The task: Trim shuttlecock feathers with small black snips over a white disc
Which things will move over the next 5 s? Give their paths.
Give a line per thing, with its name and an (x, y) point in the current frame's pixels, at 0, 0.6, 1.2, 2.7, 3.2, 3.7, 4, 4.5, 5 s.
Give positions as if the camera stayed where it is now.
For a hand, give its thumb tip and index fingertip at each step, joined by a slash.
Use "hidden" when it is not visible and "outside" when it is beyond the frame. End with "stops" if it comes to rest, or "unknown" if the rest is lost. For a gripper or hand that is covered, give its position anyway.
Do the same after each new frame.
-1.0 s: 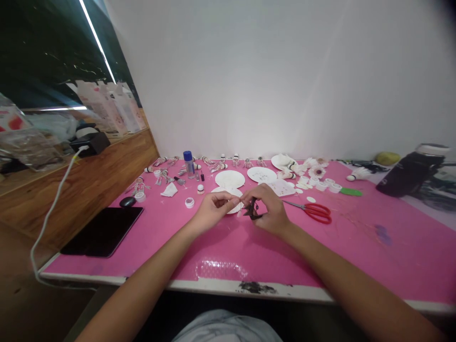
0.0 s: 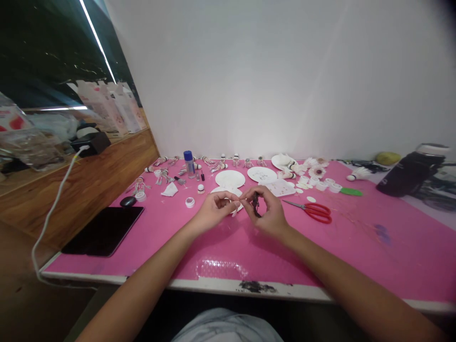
small black snips: (255, 203) (257, 202) (259, 203) (256, 196) (255, 196) (257, 194) (259, 195) (254, 197) (254, 194)
thin white feather shaft piece: (237, 210) (238, 208) (237, 209) hidden hidden hidden (244, 193) (243, 199) (244, 200)
right hand: (243, 203)/(247, 198) (243, 201)/(249, 197) (242, 203)/(250, 198) (246, 200)/(250, 194) (246, 200)/(249, 194) (247, 196)/(251, 192) (249, 192)/(253, 191) (249, 201)/(250, 193) (247, 196)/(250, 191)

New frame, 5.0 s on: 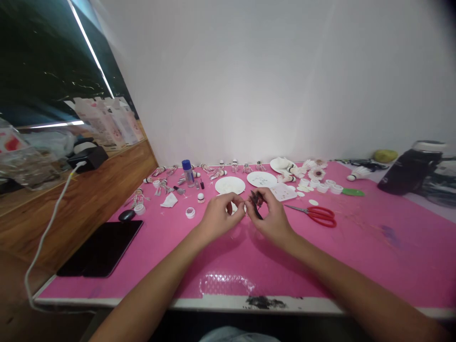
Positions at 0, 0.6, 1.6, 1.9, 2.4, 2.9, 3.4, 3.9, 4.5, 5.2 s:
small black snips: (255, 201) (262, 195) (272, 207) (272, 207) (274, 208) (278, 213) (272, 207) (265, 196) stops
thin white feather shaft piece: (245, 208) (238, 202) (249, 211) (248, 211) (249, 212) (250, 217) (250, 229) (250, 235) (255, 229) (245, 215)
left hand: (242, 206)/(245, 208) (235, 198)/(236, 200) (245, 213)/(248, 212) (243, 214)/(248, 213) (242, 212)/(247, 213) (243, 213)/(248, 213) (245, 213)/(249, 210) (246, 208)/(245, 213) (248, 205)/(247, 214) (245, 202)/(243, 210)
right hand: (248, 204)/(250, 199) (252, 195)/(252, 186) (249, 211)/(260, 201) (249, 212)/(260, 200) (253, 208)/(262, 201) (256, 211)/(265, 205) (251, 209)/(259, 201) (249, 205)/(253, 199) (250, 204)/(252, 198) (245, 214)/(256, 203)

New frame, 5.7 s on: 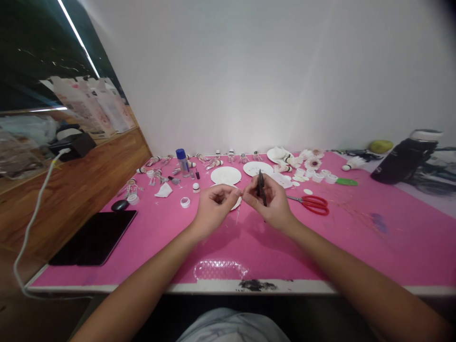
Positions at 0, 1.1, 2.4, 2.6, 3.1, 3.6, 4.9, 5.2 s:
small black snips: (261, 184) (262, 182) (259, 197) (259, 196) (258, 193) (256, 191) (245, 192) (245, 192)
thin white feather shaft piece: (239, 209) (242, 222) (240, 198) (240, 198) (239, 198) (239, 198) (229, 200) (229, 200)
left hand: (241, 190)/(238, 200) (241, 197)/(239, 202) (238, 197)/(240, 198) (238, 197)/(240, 197) (238, 196)/(239, 194) (237, 196)/(237, 196) (225, 187)/(226, 188) (226, 187)/(226, 188)
right hand: (240, 199)/(252, 190) (245, 191)/(250, 187) (243, 197)/(249, 191) (244, 197)/(250, 190) (243, 195)/(251, 188) (244, 193)/(246, 184) (241, 196)/(236, 183) (241, 197)/(236, 184)

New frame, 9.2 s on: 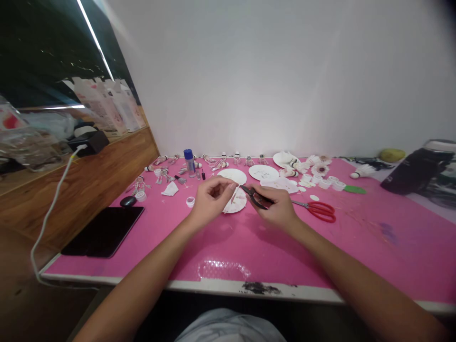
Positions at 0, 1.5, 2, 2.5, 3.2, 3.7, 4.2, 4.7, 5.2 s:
thin white feather shaft piece: (235, 199) (235, 201) (235, 202) (236, 202) (236, 208) (233, 211) (234, 211) (232, 212) (231, 207)

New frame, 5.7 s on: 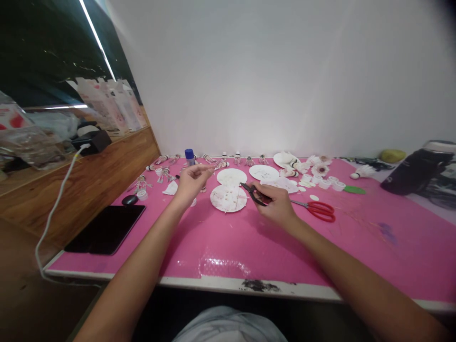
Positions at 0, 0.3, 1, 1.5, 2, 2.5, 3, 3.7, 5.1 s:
white shuttlecock cork with trimmed shafts: (203, 189) (203, 189) (203, 189) (203, 189) (203, 189) (203, 189) (202, 186) (208, 178) (227, 182)
left hand: (216, 168)/(214, 169) (227, 177)/(226, 179) (238, 186)/(237, 189) (239, 188)/(239, 191) (236, 184)/(233, 192) (206, 170)/(204, 177) (206, 187)/(202, 184) (211, 178)/(211, 176) (226, 183)/(237, 173)
right hand: (253, 195)/(246, 187) (253, 194)/(247, 185) (253, 191)/(249, 181) (253, 192)/(248, 183) (253, 193)/(248, 183) (253, 195)/(247, 185) (250, 196)/(244, 188) (250, 196)/(244, 189) (250, 201)/(242, 197)

